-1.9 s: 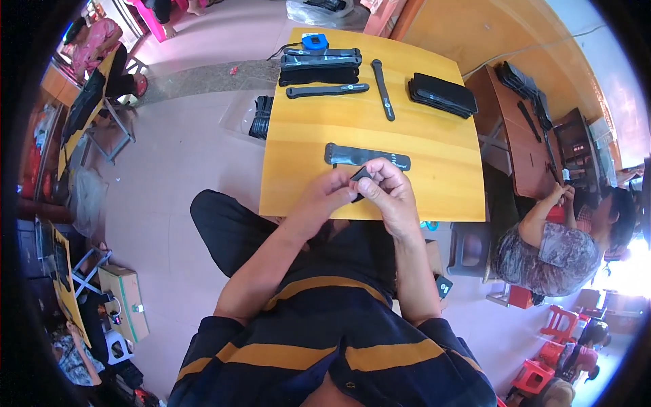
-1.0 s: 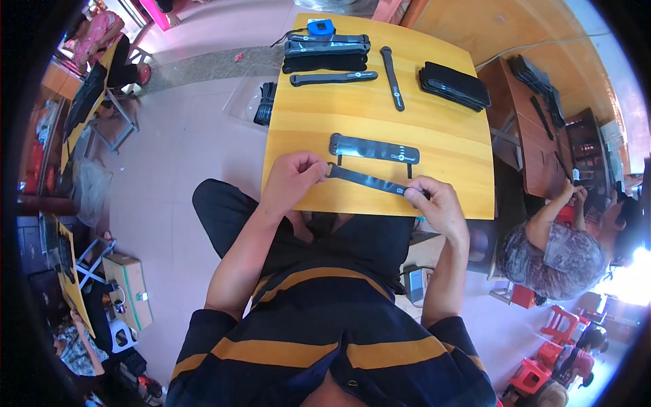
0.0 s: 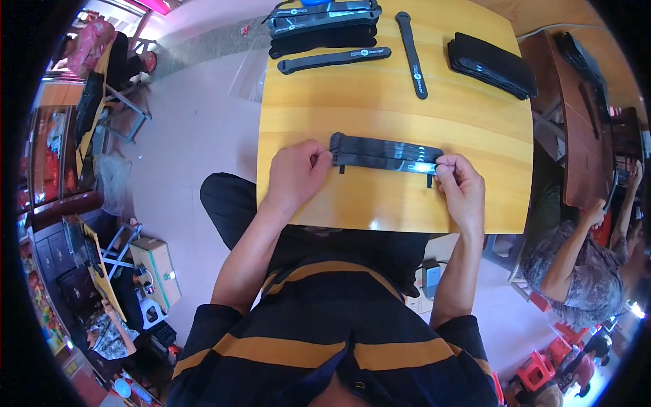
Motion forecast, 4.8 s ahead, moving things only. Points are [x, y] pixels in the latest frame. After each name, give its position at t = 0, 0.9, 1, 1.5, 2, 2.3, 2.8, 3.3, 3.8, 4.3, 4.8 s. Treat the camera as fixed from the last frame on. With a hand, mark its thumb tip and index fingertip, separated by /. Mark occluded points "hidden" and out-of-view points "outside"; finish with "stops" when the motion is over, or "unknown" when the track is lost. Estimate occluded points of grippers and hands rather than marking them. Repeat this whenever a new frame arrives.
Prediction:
left hand: [327, 155]/[321, 161] [326, 157]/[320, 163] [326, 156]/[319, 162] [327, 156]/[320, 161] [329, 155]/[323, 162] [332, 152]/[326, 157] [326, 125]/[321, 123] [372, 118]/[370, 113] [367, 118]/[372, 109] [421, 134]/[418, 126] [382, 127]/[382, 108]
right hand: [440, 167]/[439, 163] [437, 169]/[439, 169] [437, 168]/[439, 168] [438, 167]/[440, 168] [440, 165]/[440, 167] [441, 162]/[442, 164] [438, 131]/[450, 107] [387, 110]/[386, 84] [434, 114]/[436, 94] [429, 111]/[430, 94] [446, 114]/[446, 96]

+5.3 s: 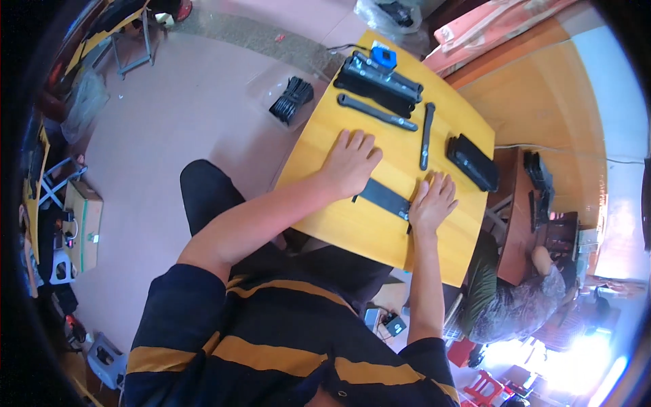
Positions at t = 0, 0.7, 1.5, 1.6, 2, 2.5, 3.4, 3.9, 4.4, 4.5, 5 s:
black hook-and-loop strap with logo: [426, 135] [425, 133] [400, 222] [403, 261] [397, 273] [379, 268] [372, 265] [369, 265] [365, 266] [365, 266] [357, 273]
left hand: [366, 166]/[374, 152] [376, 169]/[371, 157] [384, 229]/[403, 223] [383, 242]/[397, 237] [377, 283]/[377, 274] [366, 258]/[369, 255] [362, 256]/[363, 254] [357, 249]/[360, 248] [355, 257]/[354, 259] [356, 253]/[355, 255] [349, 268]/[341, 268]
right hand: [424, 183]/[437, 174] [419, 154]/[429, 156] [405, 242]/[398, 231] [424, 264]/[402, 245] [396, 258]/[392, 253] [380, 258]/[369, 259] [372, 255]/[363, 266] [369, 254]/[360, 265] [366, 256]/[359, 269] [366, 257]/[357, 268] [358, 265]/[350, 275]

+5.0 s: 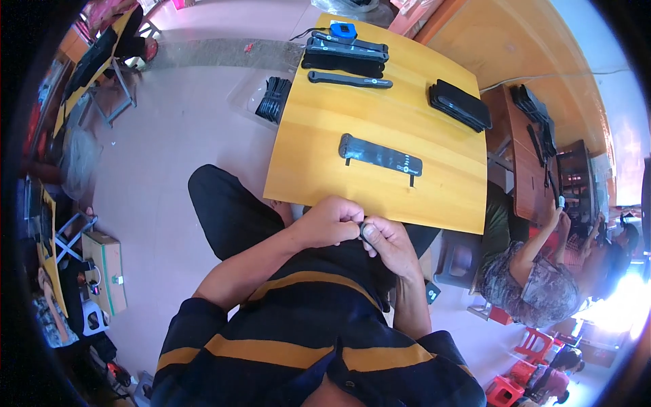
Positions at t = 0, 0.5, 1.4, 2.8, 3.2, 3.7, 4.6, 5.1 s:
black hook-and-loop strap with logo: [363, 231] [367, 227] [366, 226] [364, 211] [362, 210] [355, 207] [354, 211] [267, 181]
left hand: [357, 232]/[350, 234] [357, 228]/[352, 231] [357, 227]/[345, 229] [357, 218]/[353, 212] [356, 215]/[351, 210] [348, 212]/[342, 211] [352, 211]/[344, 213] [367, 233]/[359, 237]
right hand: [365, 226]/[360, 239] [373, 219]/[363, 233] [370, 218]/[361, 230] [370, 209]/[370, 224] [365, 209]/[368, 223] [355, 209]/[361, 217] [358, 204]/[355, 223] [370, 211]/[362, 240]

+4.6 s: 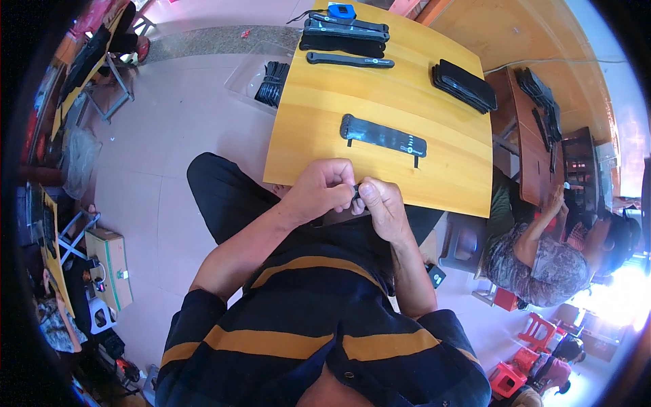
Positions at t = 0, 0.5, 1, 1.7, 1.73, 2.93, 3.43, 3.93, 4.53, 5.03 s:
black hook-and-loop strap with logo: [357, 192] [267, 164] [195, 143] [386, 79] [377, 79] [338, 79] [344, 72] [348, 75] [355, 100] [351, 94]
black hook-and-loop strap: hidden hidden [499, 189] [390, 209] [389, 210] [362, 208] [362, 208] [357, 206] [359, 225] [344, 232]
black hook-and-loop strap with logo: [350, 60] [350, 60] [350, 60] [350, 60] [350, 60] [350, 60] [383, 58] [402, 78] [380, 73] [358, 68]
left hand: [356, 192]/[347, 194] [372, 216]/[363, 220] [154, 136]/[162, 150] [348, 44]/[344, 60] [341, 47]/[336, 63] [319, 79]/[314, 69] [324, 80]/[321, 75] [321, 74]/[323, 72] [337, 106]/[336, 105] [333, 105]/[323, 100]
right hand: [361, 185]/[359, 205] [374, 192]/[366, 222] [521, 215]/[508, 228] [434, 196]/[421, 210] [433, 196]/[420, 209] [403, 189]/[391, 209] [395, 191]/[379, 203] [391, 187]/[375, 206] [395, 203]/[381, 226] [379, 206]/[367, 229]

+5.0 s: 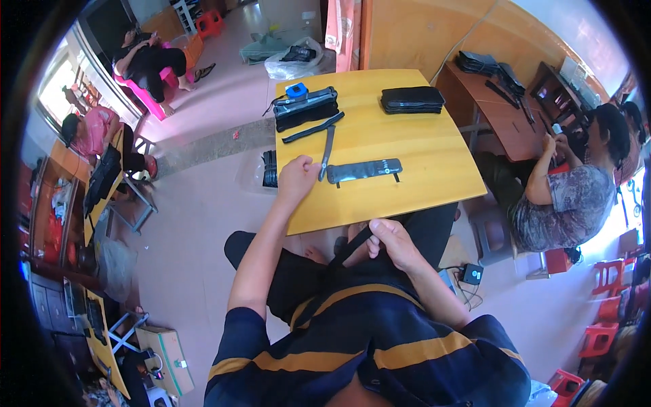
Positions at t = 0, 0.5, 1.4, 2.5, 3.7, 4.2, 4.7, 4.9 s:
black hook-and-loop strap with logo: [328, 152] [332, 142] [310, 131] [339, 188] [308, 136] [318, 137] stops
black hook-and-loop strap: [352, 247] [359, 249] [356, 193] [358, 197] [358, 197] [358, 197] [366, 200] [370, 203]
black hook-and-loop strap with logo: [313, 129] [327, 133] [330, 129] [347, 145] [343, 95] stops
left hand: [318, 165]/[310, 165] [318, 151]/[319, 150] [316, 121]/[319, 122] [347, 177]/[346, 184] [293, 150]/[296, 140] [317, 173]/[319, 160] [352, 214]/[349, 202] [351, 212]/[346, 207]
right hand: [374, 220]/[374, 243] [383, 221]/[382, 244] [392, 180]/[398, 196] [349, 132]/[335, 135] [360, 114]/[367, 103] [403, 181]/[402, 172] [391, 201]/[392, 192] [394, 201]/[394, 198]

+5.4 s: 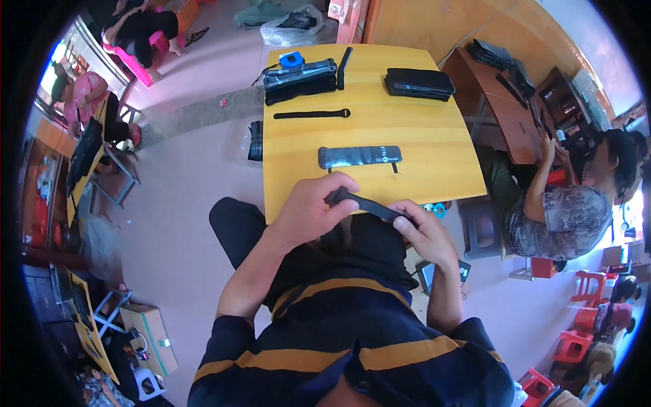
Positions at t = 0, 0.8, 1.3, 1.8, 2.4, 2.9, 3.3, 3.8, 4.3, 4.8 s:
black hook-and-loop strap: [370, 207] [370, 206] [391, 207] [380, 227] [377, 216] [375, 213] [375, 215] [375, 217] [373, 219] [371, 224]
left hand: [353, 203]/[351, 188] [364, 203]/[372, 192] [373, 244]/[375, 224] [371, 236]/[372, 228] [370, 216]/[372, 209] [370, 215]/[372, 208] [372, 224]/[368, 222] [371, 226]/[366, 226] [367, 223]/[365, 224] [362, 227]/[361, 226]
right hand: [394, 221]/[390, 211] [386, 212]/[376, 197] [430, 177]/[420, 167] [420, 216]/[426, 195] [382, 225]/[381, 214] [378, 223]/[377, 212] [378, 227]/[379, 215] [376, 227]/[376, 218] [373, 230]/[375, 220] [367, 233]/[370, 222]

